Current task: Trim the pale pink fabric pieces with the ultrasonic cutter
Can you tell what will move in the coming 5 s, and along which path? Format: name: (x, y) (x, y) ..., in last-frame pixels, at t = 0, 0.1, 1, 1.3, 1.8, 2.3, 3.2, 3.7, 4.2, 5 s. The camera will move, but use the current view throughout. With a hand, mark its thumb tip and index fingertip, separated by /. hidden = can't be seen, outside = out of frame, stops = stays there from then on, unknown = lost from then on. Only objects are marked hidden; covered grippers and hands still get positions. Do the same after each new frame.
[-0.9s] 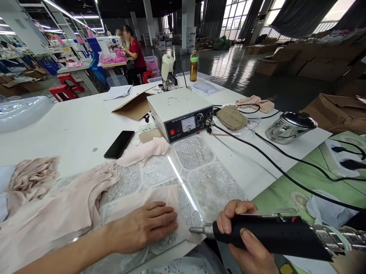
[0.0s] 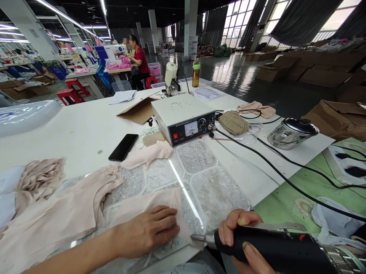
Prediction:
black handheld ultrasonic cutter: (272, 250) (270, 248) (234, 202) (232, 199) (233, 197) (230, 196) (228, 196) (228, 197) (237, 211) (240, 216)
long pale pink fabric piece: (148, 211) (147, 211) (147, 207) (147, 205) (148, 202) (145, 205) (140, 208) stops
left hand: (170, 235)/(181, 231) (170, 235)/(183, 232) (169, 238)/(184, 235) (170, 237)/(184, 234) (171, 238)/(184, 235) (170, 241)/(181, 237) (170, 242)/(179, 239) stops
right hand: (251, 240)/(243, 227) (250, 240)/(243, 227) (210, 192)/(212, 186) (210, 189)/(212, 184) (211, 188)/(213, 183) (210, 188)/(212, 183) (209, 187)/(211, 182) (210, 188)/(212, 181) (215, 200)/(215, 193) (219, 206)/(218, 199)

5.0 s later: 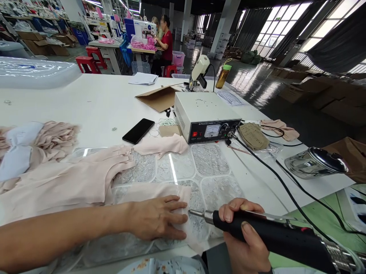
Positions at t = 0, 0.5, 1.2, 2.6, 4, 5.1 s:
black handheld ultrasonic cutter: (272, 237) (269, 239) (286, 261) (285, 255) outside outside
long pale pink fabric piece: (150, 194) (151, 194) (153, 195) (156, 194) (158, 196) (155, 194)
left hand: (174, 237)/(183, 237) (174, 238)/(184, 237) (174, 236)/(185, 236) (176, 233)/(187, 237) (176, 233)/(190, 237) (174, 228)/(190, 226)
right hand: (246, 220)/(244, 212) (244, 224)/(242, 217) (261, 244)/(255, 234) (260, 238)/(254, 229) (271, 256)/(264, 247) (279, 262)/(273, 251)

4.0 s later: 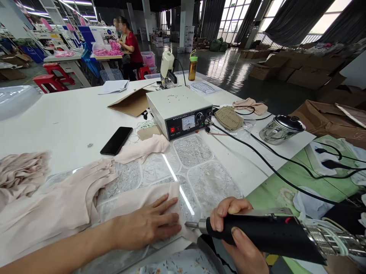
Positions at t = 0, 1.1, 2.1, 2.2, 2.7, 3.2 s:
black handheld ultrasonic cutter: (261, 233) (272, 238) (264, 232) (262, 232) (262, 231) (255, 228)
left hand: (167, 231)/(182, 229) (166, 227)/(182, 220) stops
right hand: (240, 223)/(235, 217) (247, 225)/(243, 218) (242, 221)/(239, 214) (240, 221)/(236, 214) (239, 219)/(237, 212) (232, 216)/(230, 214)

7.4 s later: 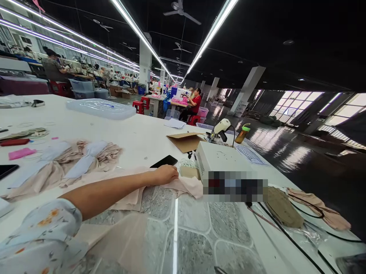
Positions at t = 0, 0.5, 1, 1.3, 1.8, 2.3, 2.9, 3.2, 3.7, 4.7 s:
small pale pink fabric scrap: (176, 183) (181, 222) (192, 246) (197, 260) (196, 257) (188, 262) stops
left hand: (179, 180)/(181, 175) (161, 232)/(155, 236) outside (191, 261)/(195, 268) (191, 261)/(193, 269) (203, 250)/(216, 251) (203, 250)/(215, 253) stops

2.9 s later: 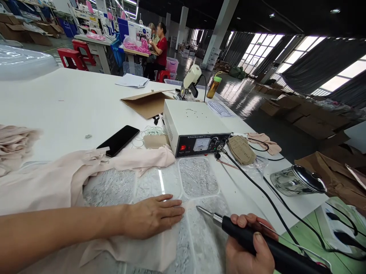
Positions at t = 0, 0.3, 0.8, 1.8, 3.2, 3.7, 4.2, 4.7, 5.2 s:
black handheld ultrasonic cutter: (271, 250) (271, 250) (269, 247) (265, 240) (262, 248) (269, 249) outside outside outside
small pale pink fabric scrap: (154, 244) (155, 244) (154, 244) (154, 245) (153, 245) (152, 252) (162, 257) (166, 241) (164, 217)
left hand: (172, 226)/(185, 220) (171, 225)/(184, 220) (171, 225)/(184, 221) (171, 225)/(183, 221) (172, 225)/(182, 221) (168, 231)/(178, 225) (163, 247)/(172, 244) (164, 249)/(174, 242) (163, 233)/(176, 229)
right hand: (255, 232)/(259, 224) (255, 232)/(261, 225) (252, 229)/(256, 224) (244, 220)/(250, 220) (239, 228)/(242, 227) (243, 224)/(246, 220) (262, 250)/(266, 245) (268, 256)/(273, 249) outside/(280, 266)

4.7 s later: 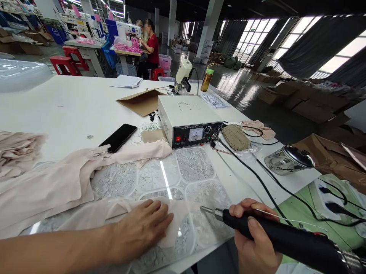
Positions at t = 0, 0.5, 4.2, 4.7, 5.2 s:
black handheld ultrasonic cutter: (277, 237) (282, 249) hidden hidden (270, 236)
small pale pink fabric scrap: (167, 218) (164, 198) (160, 194) stops
left hand: (165, 224)/(174, 218) (164, 212)/(176, 208) (185, 215)/(182, 211) (186, 219)/(179, 211) (186, 218)/(178, 212)
right hand: (250, 217)/(255, 211) (259, 230)/(259, 222) unknown

